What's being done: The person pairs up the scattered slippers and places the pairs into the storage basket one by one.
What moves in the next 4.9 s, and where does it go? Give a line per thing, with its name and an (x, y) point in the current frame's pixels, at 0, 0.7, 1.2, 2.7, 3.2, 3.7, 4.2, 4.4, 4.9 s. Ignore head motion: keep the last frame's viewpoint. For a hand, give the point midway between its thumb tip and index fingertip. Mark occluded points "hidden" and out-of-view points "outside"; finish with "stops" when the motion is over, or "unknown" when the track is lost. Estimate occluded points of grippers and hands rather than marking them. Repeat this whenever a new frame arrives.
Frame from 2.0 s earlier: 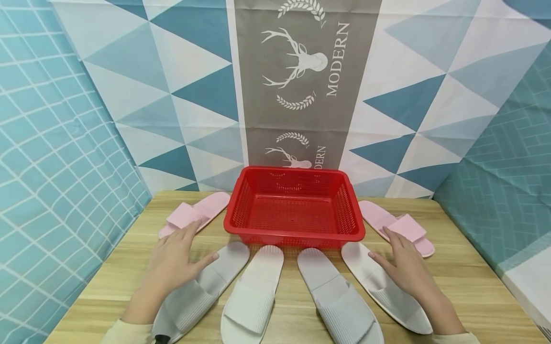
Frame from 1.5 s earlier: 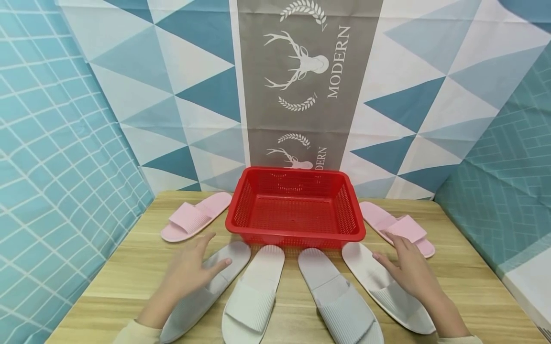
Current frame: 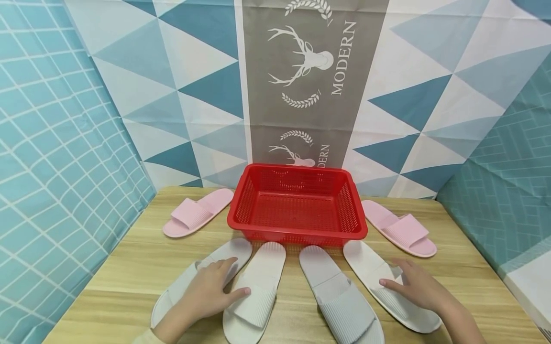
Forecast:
white slipper: (387, 286) (387, 286) (387, 287) (388, 288) (388, 288) (387, 288) (395, 289) (397, 289) (401, 291)
left hand: (237, 277) (245, 289) (248, 295) (252, 303) (251, 303) (251, 303) (244, 305) stops
right hand: (383, 274) (384, 280) (393, 283) (396, 290) (394, 293) (394, 293) (401, 296) (404, 297) (409, 299)

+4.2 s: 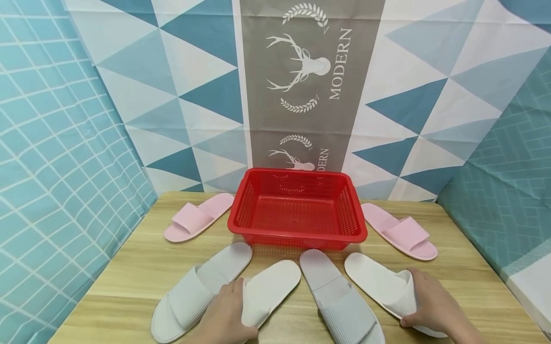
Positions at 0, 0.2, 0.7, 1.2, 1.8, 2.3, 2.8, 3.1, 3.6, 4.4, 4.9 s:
white slipper: (257, 299) (257, 299) (259, 301) (260, 303) (257, 297) (256, 295) (251, 287) (249, 286) (247, 284) stops
white slipper: (395, 291) (397, 292) (402, 293) (405, 291) (398, 285) (392, 283) (383, 281) (379, 280) (373, 280) (365, 279) (365, 281)
left hand: (244, 308) (243, 310) (245, 310) (247, 313) (243, 303) (241, 301) (234, 290) (233, 290) (232, 289) stops
right hand: (402, 299) (405, 299) (410, 302) (414, 298) (406, 294) (400, 290) (391, 286) (387, 286) (380, 286) (370, 287) (369, 288)

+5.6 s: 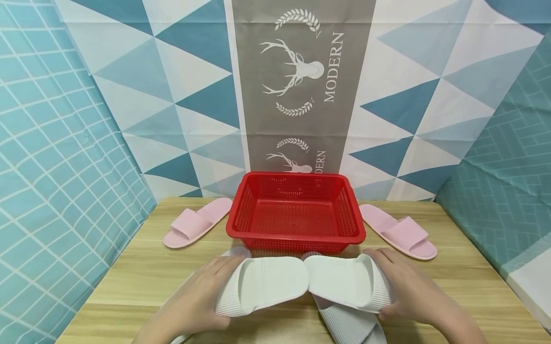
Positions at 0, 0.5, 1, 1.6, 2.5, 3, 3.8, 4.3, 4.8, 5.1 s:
white slipper: (361, 282) (357, 283) (354, 284) (352, 284) (343, 286) (341, 287) (335, 288) (332, 289) (329, 290) (328, 291)
right hand: (366, 288) (361, 288) (358, 288) (355, 288) (348, 289) (344, 291) (335, 293) (334, 294) (330, 294) (329, 294)

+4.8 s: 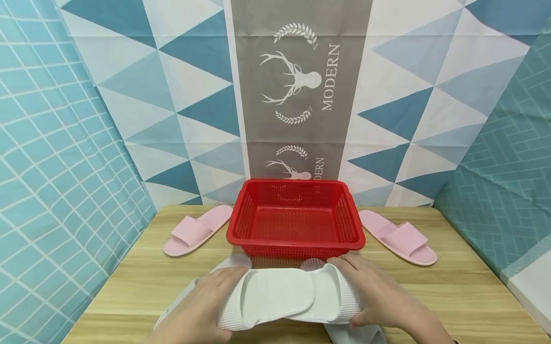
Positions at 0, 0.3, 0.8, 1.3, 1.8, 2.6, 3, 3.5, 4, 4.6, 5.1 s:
white slipper: (254, 296) (255, 298) (255, 299) (255, 300) (256, 299) (260, 300) (261, 301) (261, 303) (263, 304) (265, 305) (267, 305)
white slipper: (330, 294) (328, 295) (326, 296) (325, 295) (324, 295) (323, 296) (323, 296) (320, 297) (318, 298) stops
left hand: (238, 302) (239, 304) (239, 303) (238, 304) (238, 303) (244, 307) (245, 307) (246, 309) (247, 308) (252, 311) (255, 311)
right hand: (330, 299) (330, 299) (328, 300) (326, 299) (324, 298) (323, 299) (321, 300) (318, 302) (315, 302) stops

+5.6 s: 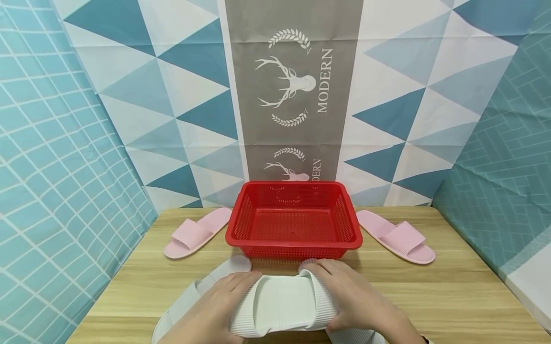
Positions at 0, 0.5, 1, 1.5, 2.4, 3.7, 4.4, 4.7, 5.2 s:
white slipper: (267, 305) (267, 304) (268, 304) (271, 303) (272, 305) (273, 299) (275, 293) (274, 295) (267, 284)
white slipper: (310, 300) (309, 300) (306, 301) (303, 300) (298, 303) (295, 298) (299, 293) (298, 296) (292, 285)
left hand: (256, 310) (257, 310) (257, 310) (256, 308) (258, 311) (262, 304) (233, 282) (233, 287) (223, 278)
right hand: (307, 302) (307, 302) (305, 302) (303, 303) (295, 306) (290, 303) (298, 296) (297, 297) (299, 281)

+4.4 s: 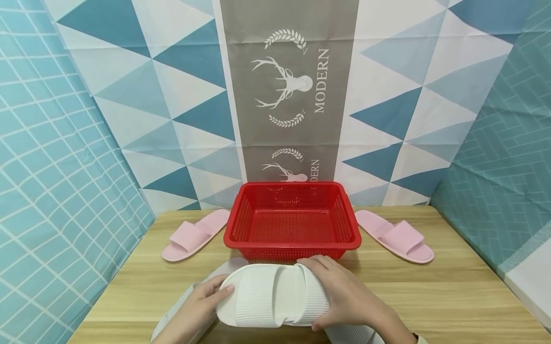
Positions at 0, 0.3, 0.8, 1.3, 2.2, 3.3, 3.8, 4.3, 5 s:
white slipper: (274, 295) (273, 298) (266, 286) (255, 280) (259, 275) (266, 247) (262, 240) (263, 229) (281, 210)
white slipper: (298, 295) (297, 298) (290, 287) (280, 277) (280, 280) (286, 254) (282, 244) (283, 232) (298, 213)
left hand: (231, 285) (231, 290) (221, 281) (210, 276) (213, 266) (218, 239) (211, 233) (213, 224) (219, 219)
right hand: (297, 298) (296, 299) (298, 283) (316, 261) (310, 269) (316, 252) (309, 240) (311, 223) (327, 207)

